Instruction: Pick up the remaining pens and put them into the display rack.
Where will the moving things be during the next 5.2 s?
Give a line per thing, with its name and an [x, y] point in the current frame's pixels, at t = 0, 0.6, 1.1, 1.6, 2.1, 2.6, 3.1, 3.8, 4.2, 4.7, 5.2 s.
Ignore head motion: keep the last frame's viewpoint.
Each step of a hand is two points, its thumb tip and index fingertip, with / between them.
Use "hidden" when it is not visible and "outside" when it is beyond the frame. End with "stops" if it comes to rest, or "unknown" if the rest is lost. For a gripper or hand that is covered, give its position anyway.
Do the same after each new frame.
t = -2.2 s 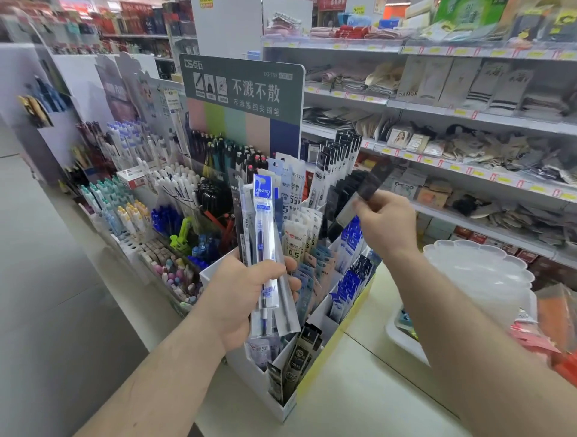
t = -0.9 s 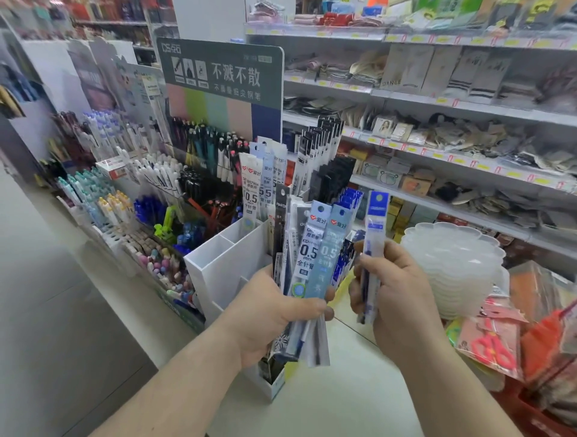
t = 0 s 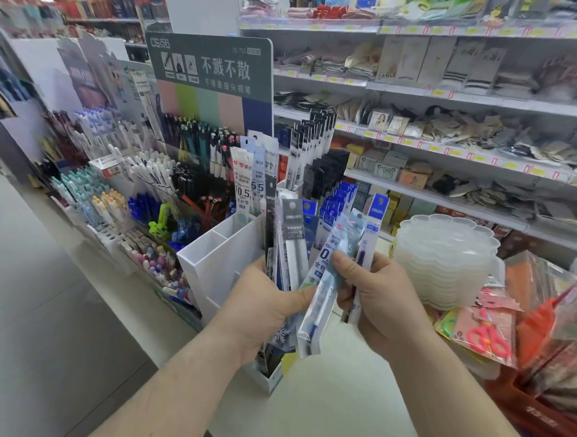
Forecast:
bundle of assorted pen refill packs: [288, 266] [270, 264] [292, 284] [302, 287] [299, 274] [246, 249] [195, 249] [213, 255] [234, 262] [194, 246] [203, 253]
blue-topped clear refill pack: [364, 257] [400, 240] [417, 233] [394, 240] [369, 251] [414, 212] [363, 221] [297, 261] [288, 223] [318, 145] [252, 171]
light blue refill pack: [329, 284] [360, 261] [368, 253] [353, 265] [337, 281] [357, 236] [319, 249] hidden hidden hidden hidden
pale blue snowflake 0.5 refill pack: [314, 275] [347, 259] [352, 253] [358, 247] [331, 257] [274, 248] [221, 243] [240, 252] [259, 268] [292, 160] hidden
gray-topped clear refill pack: [294, 261] [273, 268] [297, 291] [307, 294] [301, 285] [248, 258] [200, 256] [217, 264] [236, 271] [202, 250] [208, 257]
left hand: [322, 291]/[311, 264] [299, 257]/[287, 275] [331, 301]/[312, 287] [323, 315]/[322, 296] [323, 300]/[319, 290] [274, 264]/[269, 261] [224, 254]/[215, 259] [248, 275]/[234, 270] [261, 287]/[263, 267] [222, 244]/[222, 244] [236, 249]/[238, 245]
right hand: [332, 259]/[332, 262] [359, 235]/[364, 237] [376, 227]/[379, 230] [362, 246]/[357, 252] [349, 250]/[337, 266] [370, 215]/[380, 223] [335, 228]/[343, 246] [289, 278]/[300, 289] [256, 240]/[271, 257] [291, 155]/[293, 176] [243, 196]/[270, 211]

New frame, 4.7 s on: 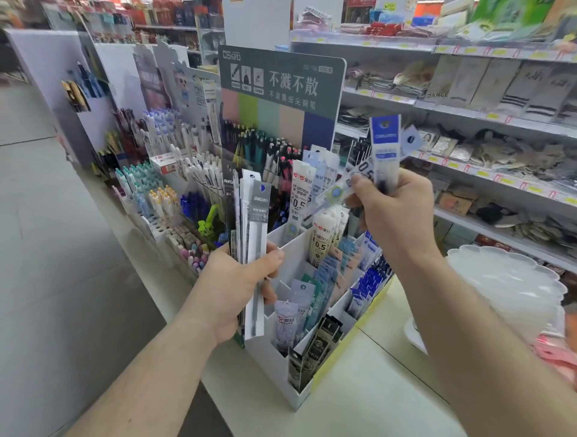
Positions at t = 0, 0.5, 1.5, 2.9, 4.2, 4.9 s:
bundle of assorted pen refill packs: [251, 252] [262, 261] [214, 247] [248, 274] [269, 281] [320, 275]
blue-topped clear refill pack: [386, 167] [312, 185] [399, 177] [406, 212] [346, 220] [481, 286]
gray-topped clear refill pack: [257, 257] [266, 266] [336, 212] [279, 225] stops
cream patterned refill pack: hidden hidden [228, 237] [336, 261] [320, 241] hidden
dark blue refill pack: hidden hidden [219, 260] [253, 290] [274, 295] [409, 287]
left hand: [277, 254]/[277, 254] [295, 261]/[295, 257] [232, 248]/[241, 235] [279, 283]/[271, 280] [282, 296]/[297, 282] [344, 266]/[335, 277]
right hand: [356, 174]/[356, 195] [300, 208]/[324, 226] [360, 184]/[355, 206] [359, 226]/[358, 239] [328, 231]/[352, 256] [400, 284]/[397, 276]

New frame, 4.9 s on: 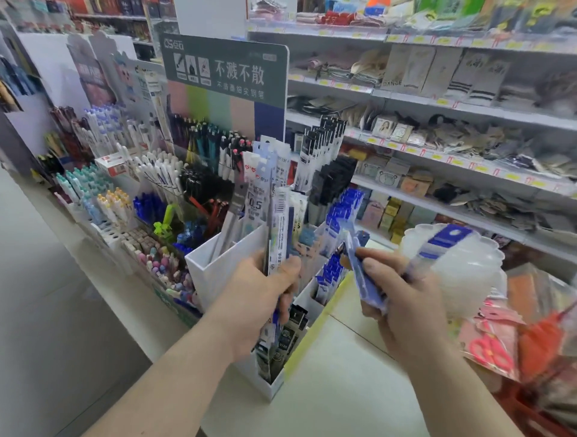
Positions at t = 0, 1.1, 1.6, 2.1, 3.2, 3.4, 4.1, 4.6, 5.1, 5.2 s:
bundle of assorted pen refill packs: [277, 266] [314, 273] [297, 268] [308, 286] [325, 308] [358, 326] [334, 303] [318, 281] [311, 286] [313, 288]
blue-topped clear refill pack: [424, 261] [408, 227] [368, 247] [384, 249] [442, 307] [436, 316] [471, 284] [384, 232] [378, 250] [377, 266]
dark blue refill pack: [362, 268] [379, 235] [355, 245] [360, 246] [360, 246] [360, 246] [360, 246] hidden hidden hidden
dark blue refill pack: hidden hidden hidden [330, 265] [410, 349] [409, 345] [431, 282] [371, 242] [366, 245] [366, 245]
blue-topped clear refill pack: hidden hidden hidden hidden [346, 301] [376, 321] [347, 284] [335, 266] [327, 270] [329, 273]
left hand: [300, 254]/[292, 267] [340, 284]/[334, 276] [322, 281]/[317, 275] [328, 289]/[330, 285] [338, 320]/[341, 314] [383, 347]/[372, 345] [353, 308]/[351, 309] [330, 291]/[334, 277] [326, 296]/[325, 280] [328, 297]/[324, 283]
right hand: [354, 267]/[349, 259] [392, 233]/[390, 245] [353, 250]/[352, 264] [355, 249]/[357, 255] [396, 310]/[388, 312] [391, 306]/[410, 328] [429, 281]/[431, 287] [369, 244]/[368, 249] [363, 248]/[361, 261] [380, 246]/[360, 264]

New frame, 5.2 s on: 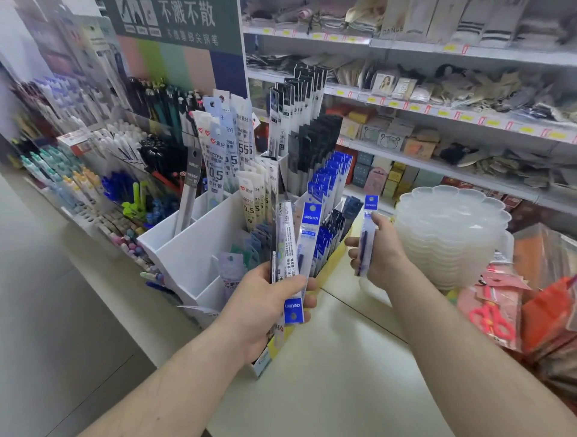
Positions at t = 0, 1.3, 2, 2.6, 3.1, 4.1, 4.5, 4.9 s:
bundle of assorted pen refill packs: [288, 266] [294, 280] [286, 291] [291, 290] [265, 256] [298, 275] [290, 268] [256, 256]
blue-topped clear refill pack: [367, 236] [379, 280] [388, 288] [363, 288] [366, 302] [337, 296] [364, 283] [342, 260]
blue-topped clear refill pack: [307, 248] [324, 285] [293, 280] [319, 315] [335, 254] [332, 293] [360, 279] [338, 256]
white 0.5 refill pack: hidden hidden hidden hidden [273, 261] [317, 266] [310, 269] [267, 254]
black and white refill pack: hidden hidden hidden [292, 287] [258, 232] [295, 265] [290, 259] [249, 249]
left hand: [305, 274]/[302, 259] [319, 308]/[310, 304] [293, 294]/[321, 297] [312, 327]/[312, 313] [296, 255]/[300, 262] [338, 316]/[333, 291] [317, 298]/[317, 288] [279, 264]/[289, 261]
right hand: [369, 214]/[348, 235] [381, 258]/[366, 272] [390, 269]/[379, 277] [347, 284]/[351, 289] [357, 288]/[351, 293] [339, 281]/[335, 284] [362, 270]/[359, 279] [338, 255]/[337, 261]

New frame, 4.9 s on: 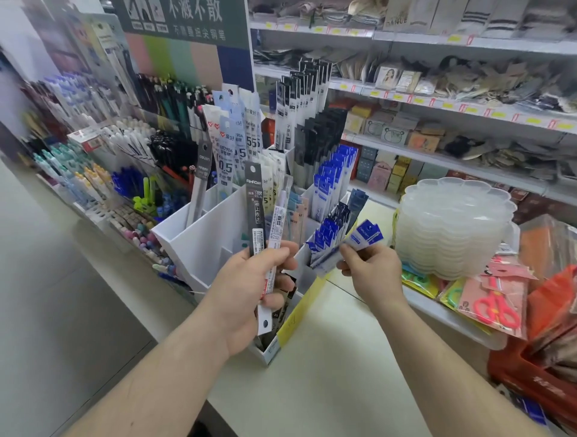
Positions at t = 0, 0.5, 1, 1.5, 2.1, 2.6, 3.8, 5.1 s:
bundle of assorted pen refill packs: [264, 245] [263, 252] [276, 265] [311, 272] hidden hidden hidden hidden
blue-topped clear refill pack: [347, 250] [326, 249] [324, 248] hidden hidden hidden hidden hidden
blue-topped clear refill pack: [343, 247] [323, 246] [321, 246] hidden hidden hidden hidden hidden
white 0.5 refill pack: [275, 243] [272, 249] [278, 267] [316, 300] [394, 268] [358, 250] [217, 151] [206, 151]
black and white refill pack: [258, 239] [257, 243] [272, 249] [313, 258] [305, 251] [291, 260] [151, 218] [300, 155]
left hand: [287, 253]/[297, 250] [282, 259]/[295, 258] [287, 266]/[311, 263] [326, 271]/[354, 295] [314, 262]/[319, 267] [326, 269]/[317, 274] [160, 231]/[172, 228] [253, 221]/[259, 211]
right hand: [343, 245]/[343, 251] [325, 246]/[328, 255] [308, 260]/[319, 271] [322, 261]/[323, 273] [394, 275]/[390, 259] [339, 269]/[374, 253] [216, 162]/[224, 177] [298, 164]/[299, 180]

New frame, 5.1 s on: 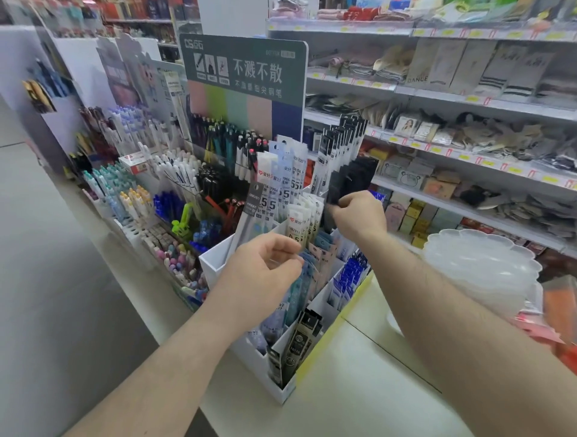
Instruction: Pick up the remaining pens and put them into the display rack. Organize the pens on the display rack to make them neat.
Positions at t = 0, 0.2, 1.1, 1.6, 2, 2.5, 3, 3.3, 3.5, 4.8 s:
small bunch of dark refill packs: outside outside outside outside outside outside outside outside outside [343, 352]
left hand: [299, 260]/[304, 251] [302, 264]/[308, 255] outside outside [391, 436]/outside [401, 401]/[394, 370] [361, 400]/[358, 368] [376, 429]/[375, 392] [364, 415]/[361, 382] [377, 332]/[386, 326]
right hand: [331, 205]/[331, 220] [329, 217]/[329, 225] outside outside [393, 429]/[432, 422] outside outside outside outside [353, 335]/[370, 308]

